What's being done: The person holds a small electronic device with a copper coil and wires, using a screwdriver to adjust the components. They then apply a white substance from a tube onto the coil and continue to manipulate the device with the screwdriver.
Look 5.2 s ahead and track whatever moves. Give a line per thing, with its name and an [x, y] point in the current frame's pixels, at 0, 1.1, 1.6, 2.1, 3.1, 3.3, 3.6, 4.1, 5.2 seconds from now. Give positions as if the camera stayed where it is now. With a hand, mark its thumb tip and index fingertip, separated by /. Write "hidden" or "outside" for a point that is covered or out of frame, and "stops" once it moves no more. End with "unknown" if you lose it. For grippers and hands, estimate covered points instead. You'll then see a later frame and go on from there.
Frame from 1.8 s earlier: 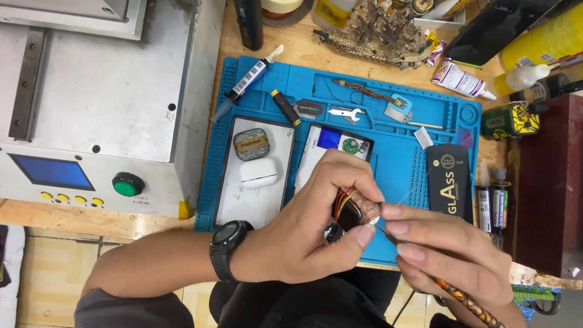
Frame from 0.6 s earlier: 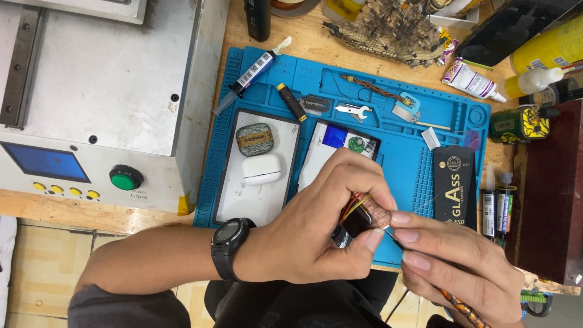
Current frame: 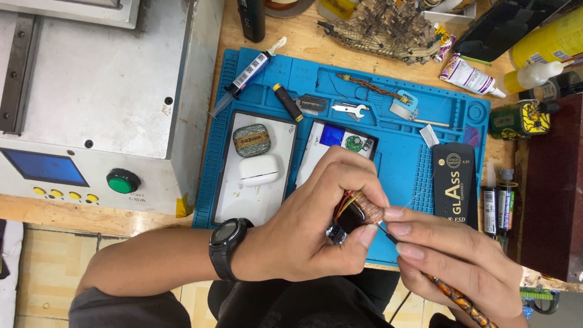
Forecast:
small copper-wrapped electronic device: [359, 211] [366, 211] [367, 211] [366, 211] [365, 209] [365, 208] [367, 209] [365, 208] [436, 171]
precision tool with orange patterned handle: [448, 291] [456, 289] [455, 287] [452, 286] [451, 287] [450, 288] [449, 290] [450, 289] [582, 230]
left hand: [371, 225]/[380, 201] [382, 226]/[389, 199] [382, 227]/[390, 201] [383, 225]/[386, 202] [383, 223]/[387, 201] [381, 223]/[387, 201] [384, 226]/[388, 202] [381, 223]/[387, 201] [442, 178]/[446, 137]
right hand: [392, 269]/[400, 244] [403, 269]/[407, 240] [398, 264]/[403, 240] [399, 273]/[402, 238] [392, 269]/[400, 237] [390, 265]/[401, 235] [393, 273]/[404, 240] [391, 265]/[403, 235] [524, 166]/[532, 131]

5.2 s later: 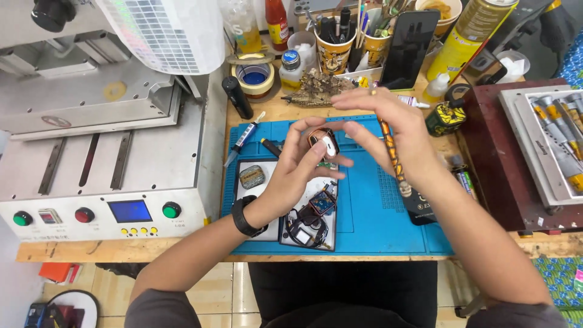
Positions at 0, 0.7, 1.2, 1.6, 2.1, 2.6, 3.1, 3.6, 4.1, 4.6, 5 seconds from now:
small copper-wrapped electronic device: [323, 144] [321, 170] [318, 173] stops
precision tool with orange patterned handle: [391, 148] [370, 176] [367, 180] [366, 182] [365, 186] [362, 186] [362, 187] [362, 187] [367, 188] stops
left hand: [321, 144]/[326, 127] [324, 177]/[322, 169] [321, 183]/[320, 170] [323, 186]/[320, 174] [319, 181]/[317, 173] [315, 177]/[316, 172] [314, 176]/[316, 171] [315, 176]/[315, 170] [319, 181]/[317, 169] stops
right hand: [344, 124]/[337, 107] [331, 178]/[330, 161] [335, 185]/[332, 174] [334, 189]/[332, 177] [334, 191]/[329, 179] [335, 190]/[328, 179] [334, 190]/[328, 179] [335, 191]/[327, 177] [338, 193]/[331, 179] stops

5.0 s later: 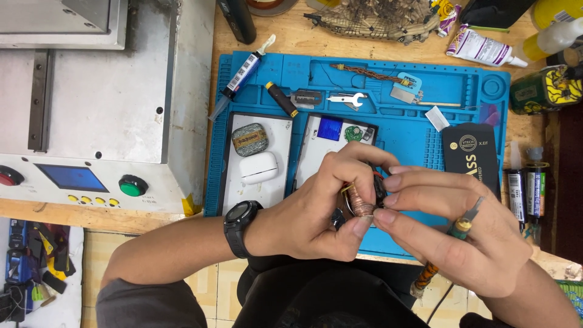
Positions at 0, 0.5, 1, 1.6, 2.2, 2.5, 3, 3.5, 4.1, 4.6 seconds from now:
small copper-wrapped electronic device: [362, 198] [360, 197] [359, 197] [372, 192] [368, 189] [367, 193] [372, 190] [382, 168] [386, 191] [391, 187]
precision tool with orange patterned handle: [446, 247] [442, 247] [441, 247] [466, 238] [454, 244] [454, 245] [479, 244] [572, 297] [531, 266] [543, 272]
left hand: [368, 218]/[365, 198] [364, 218]/[363, 198] [364, 217]/[363, 199] [373, 221]/[375, 189] [368, 211]/[383, 192] [366, 215]/[376, 199] [367, 210]/[372, 193] [386, 178]/[377, 152] [389, 217]/[388, 167] [397, 214]/[395, 164]
right hand: [392, 231]/[383, 209] [393, 230]/[380, 209] [387, 227]/[378, 207] [394, 222]/[404, 191] [391, 218]/[389, 205] [383, 224]/[387, 209] [427, 256]/[417, 197] [545, 242]/[544, 229] [497, 222]/[492, 220] [511, 230]/[504, 224]

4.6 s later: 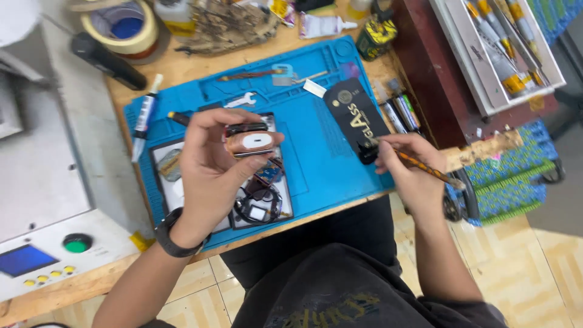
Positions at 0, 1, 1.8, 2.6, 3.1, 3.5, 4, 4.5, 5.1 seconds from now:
small copper-wrapped electronic device: [249, 140] [171, 158] [176, 166] [181, 161] [180, 156] [181, 156] [185, 150] [180, 147] [181, 146]
precision tool with orange patterned handle: [415, 162] [331, 201] [327, 203] [323, 196] [316, 190] [317, 188] [314, 181] stops
left hand: [265, 158]/[242, 123] [207, 188]/[153, 108] [217, 180]/[142, 108] [221, 176]/[147, 104] [217, 176]/[149, 97] [219, 174]/[151, 101] [223, 167]/[157, 97] [221, 163]/[142, 89] [222, 165]/[147, 90]
right hand: [384, 142]/[379, 141] [266, 212]/[239, 183] [269, 213]/[232, 185] [269, 206]/[239, 179] [260, 196]/[230, 173] [263, 195]/[230, 173] [251, 187]/[227, 163] [251, 180]/[228, 158] [248, 178]/[230, 157]

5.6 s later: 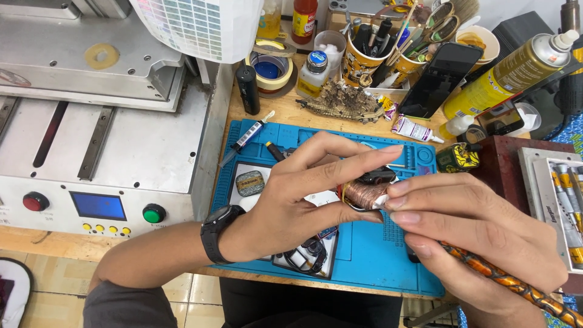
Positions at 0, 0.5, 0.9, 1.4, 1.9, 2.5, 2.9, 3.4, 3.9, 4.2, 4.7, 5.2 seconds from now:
small copper-wrapped electronic device: [364, 192] [367, 188] [371, 184] [371, 205] [363, 197] [354, 197] [361, 203] [351, 222] [344, 218] [348, 219] stops
precision tool with orange patterned handle: [483, 267] [482, 265] [541, 260] [521, 292] [495, 296] [470, 277] [505, 288] [465, 278] [436, 286] [438, 287] [434, 289] [432, 258]
left hand: [373, 211]/[381, 154] [373, 203]/[382, 154] [379, 210]/[387, 160] [373, 224]/[383, 194] [366, 212]/[369, 185] [360, 212]/[359, 183] [358, 222]/[366, 187] [348, 239]/[360, 205] [344, 237]/[355, 207] [349, 237]/[359, 209] [349, 236]/[357, 208] [352, 238]/[363, 206]
right hand: [406, 239]/[403, 218] [403, 232]/[400, 213] [495, 246]/[464, 214] [474, 251]/[483, 253] [464, 261]/[458, 261] [437, 249]/[437, 245] [471, 250]/[463, 247] [418, 277]/[405, 251] [395, 287]/[389, 254] [390, 288]/[385, 251] [388, 287]/[381, 250] [394, 260]/[399, 233]

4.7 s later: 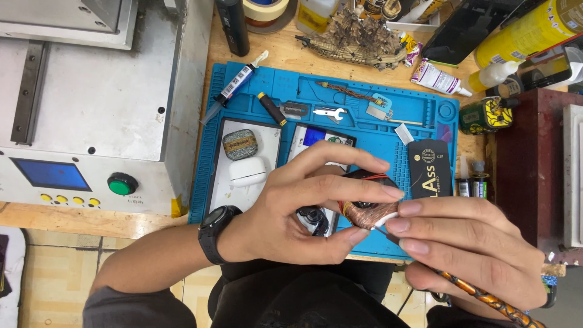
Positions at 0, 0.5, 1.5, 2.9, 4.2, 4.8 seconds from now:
precision tool with orange patterned handle: [469, 289] [470, 251] [438, 253] [431, 261] stops
left hand: [367, 224]/[384, 193] [370, 225]/[390, 188] [367, 232]/[378, 190] [366, 231]/[378, 193] [365, 235]/[377, 201] [364, 229]/[379, 199]
right hand: [408, 279]/[404, 237] [419, 248]/[427, 217] [380, 232]/[387, 219] [378, 239]/[385, 223] [371, 239]/[382, 227] [371, 236]/[381, 228]

